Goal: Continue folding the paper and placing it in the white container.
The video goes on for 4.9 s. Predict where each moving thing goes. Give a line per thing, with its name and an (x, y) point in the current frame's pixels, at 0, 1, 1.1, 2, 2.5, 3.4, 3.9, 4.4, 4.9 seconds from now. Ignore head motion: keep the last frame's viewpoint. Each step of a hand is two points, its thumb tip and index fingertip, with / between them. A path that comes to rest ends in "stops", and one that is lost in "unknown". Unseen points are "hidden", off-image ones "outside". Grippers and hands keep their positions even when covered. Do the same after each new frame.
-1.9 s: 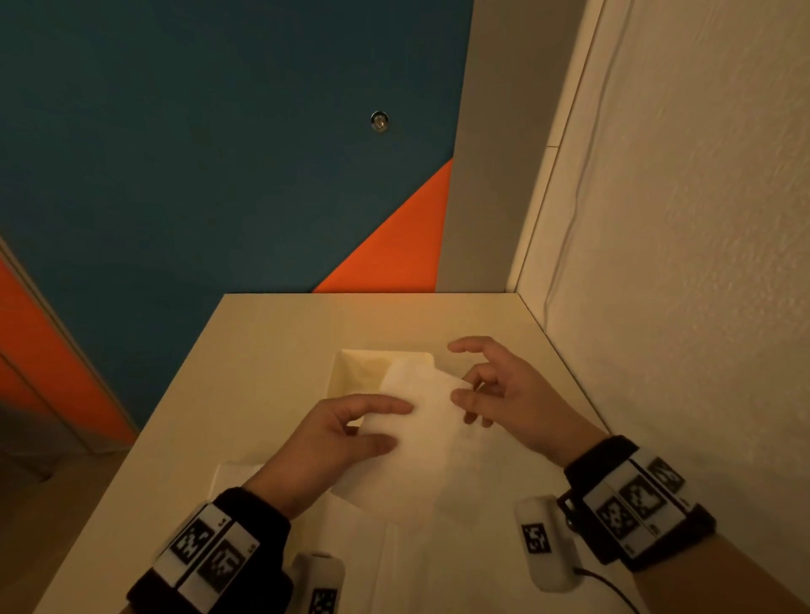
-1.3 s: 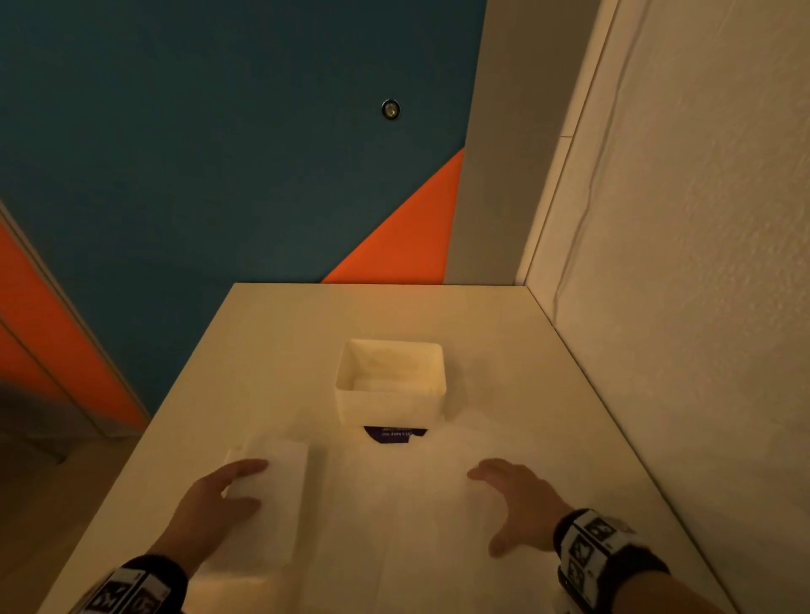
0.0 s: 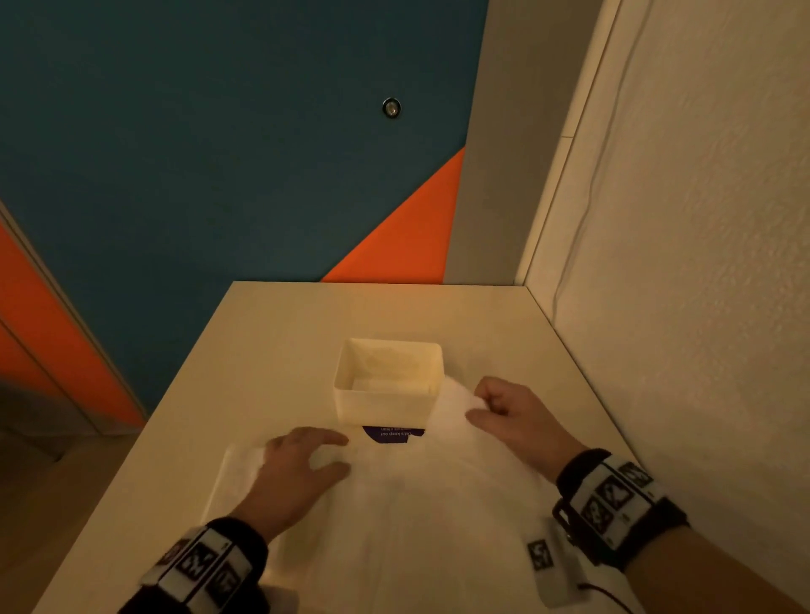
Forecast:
white paper sheet: (462, 446) (442, 414) (439, 413) (410, 433) (258, 505) (252, 509) (253, 510) (252, 466) (252, 466)
white paper sheet: hidden hidden hidden hidden hidden (504, 521) (498, 504) (435, 402) (440, 420)
left hand: (351, 465)/(353, 444) (394, 402)/(407, 386) (388, 397)/(398, 380) (400, 437)/(405, 400) (241, 497)/(259, 470) (228, 505)/(253, 473) (236, 499)/(237, 460) (377, 432)/(380, 435) (400, 396)/(416, 405)
right hand: (467, 415)/(483, 418) (502, 363)/(487, 364) (498, 377)/(491, 380) (447, 427)/(446, 425) (471, 531)/(474, 468) (467, 518)/(472, 457) (476, 467)/(485, 469) (471, 376)/(479, 381) (480, 408)/(473, 381)

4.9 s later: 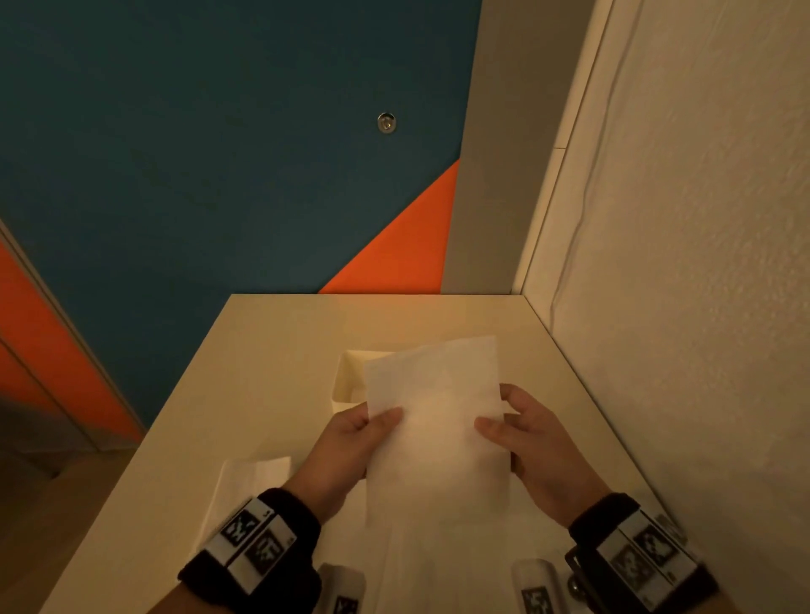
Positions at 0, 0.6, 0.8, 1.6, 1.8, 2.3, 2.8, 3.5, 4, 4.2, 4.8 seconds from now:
white paper sheet: (437, 433) (445, 455) (436, 450) (399, 474) (313, 487) (251, 529) (251, 526) (251, 476) (251, 476) hidden hidden
white paper sheet: hidden hidden hidden hidden hidden hidden (482, 506) (451, 435) (441, 426) (444, 418) (449, 433)
left hand: (397, 409)/(413, 418) (373, 411)/(402, 415) (392, 424)/(402, 406) (383, 456)/(404, 431) (306, 479)/(324, 446) (238, 533)/(249, 495) (244, 515)/(249, 492) (384, 431)/(400, 433) (392, 397)/(407, 390) (382, 399)/(407, 391) (394, 416)/(413, 393)
right hand: (477, 420)/(470, 393) (499, 423)/(491, 431) (502, 414)/(487, 407) (445, 431)/(436, 393) (485, 472)/(469, 445) (453, 531)/(458, 451) (454, 504)/(457, 465) (465, 379)/(451, 381) (492, 407)/(471, 370) (498, 407)/(478, 388) (519, 395)/(488, 376)

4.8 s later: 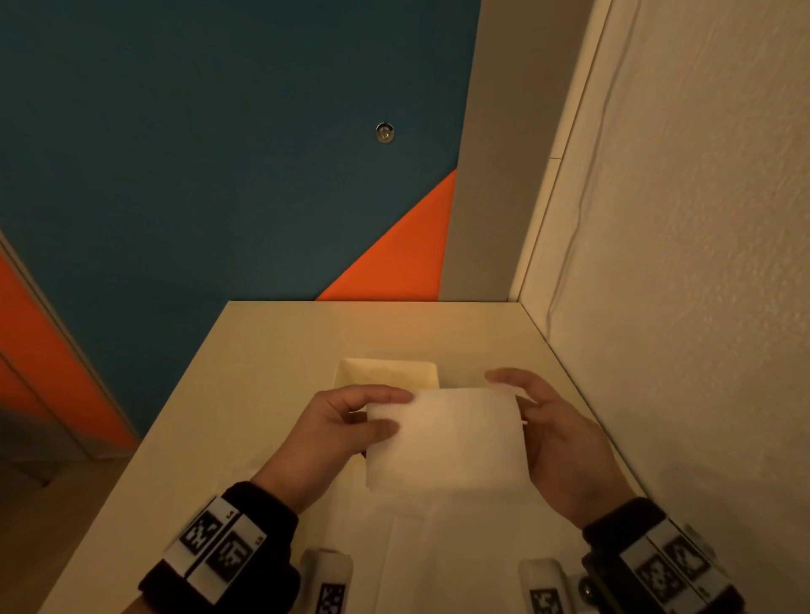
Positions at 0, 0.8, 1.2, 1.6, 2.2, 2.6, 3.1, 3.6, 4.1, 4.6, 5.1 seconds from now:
white paper sheet: (447, 443) (400, 473) (275, 535) (245, 548) (243, 538) (246, 536) (271, 524) (260, 485) (260, 485) (260, 485) hidden
white paper sheet: hidden hidden hidden hidden hidden (486, 550) (476, 547) (445, 491) (413, 444) (419, 434) (434, 461)
left hand: (392, 426)/(412, 402) (395, 453)/(415, 429) (270, 515)/(280, 493) (229, 546)/(246, 519) (224, 528)/(243, 498) (227, 527)/(241, 489) (259, 509)/(268, 471) (379, 460)/(384, 431) (408, 410)/(431, 417) (389, 412)/(412, 408) (380, 431)/(401, 421)
right hand: (517, 404)/(486, 385) (427, 435)/(413, 369) (477, 522)/(482, 474) outside/(468, 493) (491, 553)/(485, 538) (504, 559)/(479, 519) (495, 517)/(471, 504) (464, 445)/(453, 462) (408, 437)/(384, 415) (461, 431)/(447, 405) (474, 425)/(471, 435)

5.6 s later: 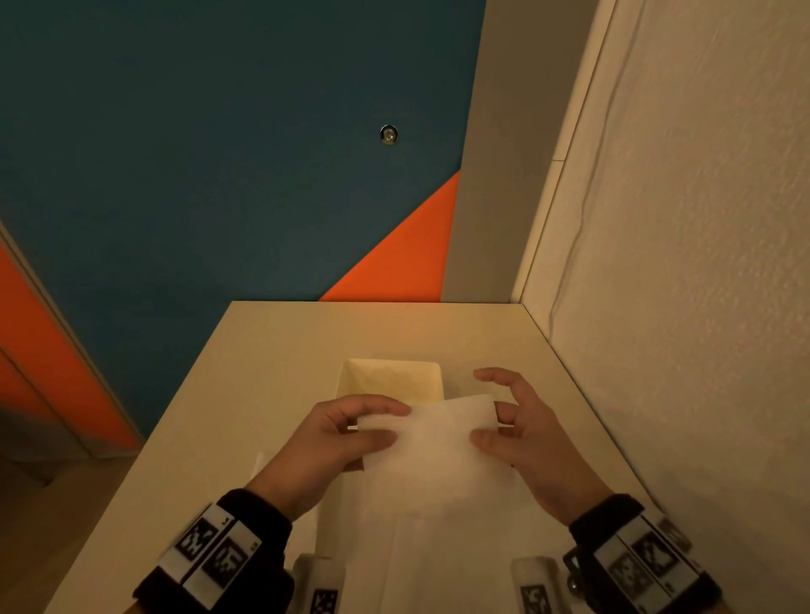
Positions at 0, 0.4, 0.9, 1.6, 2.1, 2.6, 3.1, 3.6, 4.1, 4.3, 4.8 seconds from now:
white paper sheet: (433, 453) (411, 500) (306, 505) (279, 520) (281, 498) (281, 498) (281, 498) hidden hidden hidden hidden
white paper sheet: hidden hidden hidden (484, 533) (465, 498) (427, 442) (423, 426) (421, 462) (420, 444) (428, 466) (344, 460)
left hand: (399, 438)/(408, 414) (417, 471)/(442, 453) (305, 490)/(317, 463) (269, 517)/(280, 483) (299, 500)/(295, 466) (401, 440)/(410, 446) (388, 413)/(401, 416) (368, 410)/(391, 411) (391, 427)/(391, 402) (410, 448)/(421, 430) (336, 460)/(347, 429)
right hand: (472, 438)/(473, 378) (440, 443)/(419, 387) (473, 514)/(462, 477) (493, 598)/(485, 533) (484, 481)/(477, 469) (461, 400)/(447, 390) (462, 425)/(451, 398) (474, 425)/(459, 423) (460, 436)/(471, 382) (457, 435)/(454, 372) (454, 467)/(453, 451)

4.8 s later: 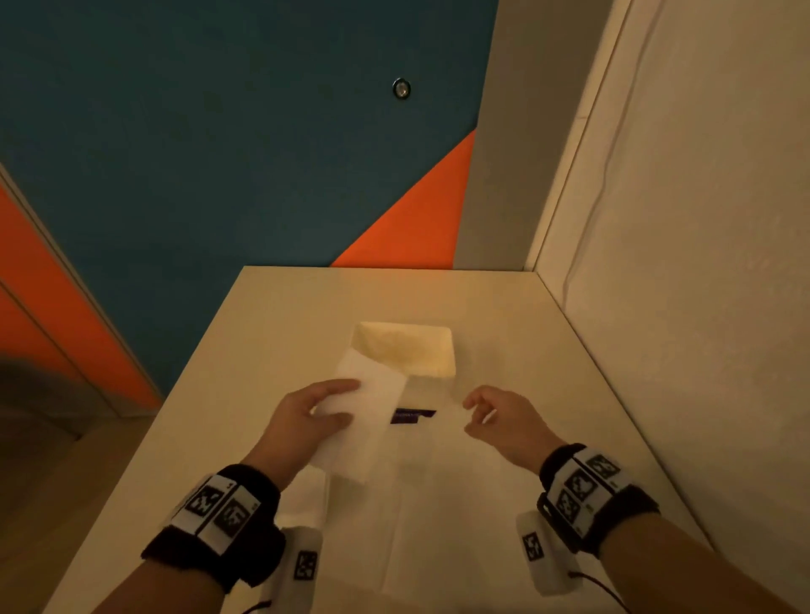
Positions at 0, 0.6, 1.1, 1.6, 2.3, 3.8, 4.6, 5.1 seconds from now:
white paper sheet: (357, 415) (300, 469) (299, 467) (297, 469) (285, 439) (285, 439) (285, 439) hidden
white paper sheet: hidden (433, 530) (432, 527) (432, 529) (408, 504) (439, 431) (402, 451) (303, 470)
left hand: (349, 415)/(359, 386) (290, 468)/(295, 439) (290, 469)/(293, 443) (288, 464)/(289, 439) (389, 474)/(391, 405) (394, 397)/(408, 393) (394, 434)/(408, 412) (296, 468)/(302, 446)
right hand: (464, 426)/(463, 410) (432, 500)/(444, 467) (445, 482)/(453, 482) (447, 481)/(455, 481) (425, 453)/(425, 451) (509, 397)/(489, 401) (445, 406)/(442, 367) (470, 533)/(483, 446)

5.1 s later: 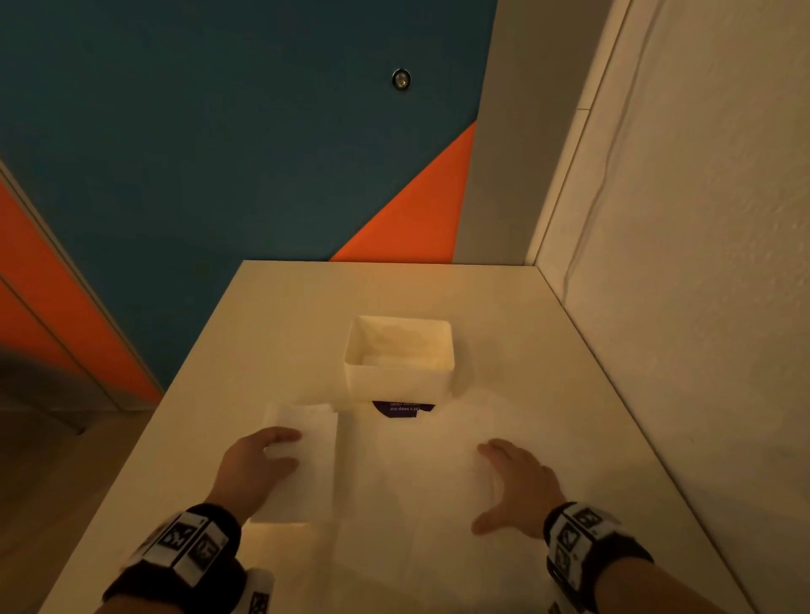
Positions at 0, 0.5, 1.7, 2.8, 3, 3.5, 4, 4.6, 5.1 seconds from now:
white paper sheet: (301, 463) (299, 459) (281, 422) (281, 422) (281, 422) (281, 422) hidden hidden hidden
white paper sheet: hidden (490, 492) (420, 392) (439, 408) (439, 406) (354, 413) (296, 460) (280, 425) (280, 425)
white paper sheet: hidden hidden hidden hidden hidden hidden (434, 507) (417, 476) (410, 385)
left hand: (294, 461)/(300, 440) (288, 452)/(297, 427) (396, 374)/(420, 377) (397, 396)/(406, 376) (404, 396)/(414, 375) (342, 404)/(354, 384) (280, 456)/(290, 428) (404, 464)/(419, 400) (383, 375)/(393, 383)
right hand: (468, 527)/(481, 440) (473, 519)/(470, 453) (443, 371)/(437, 364) (489, 383)/(486, 361) (471, 401)/(475, 350) (430, 424)/(437, 409) (430, 495)/(445, 477) (422, 444)/(421, 440) (478, 377)/(487, 347)

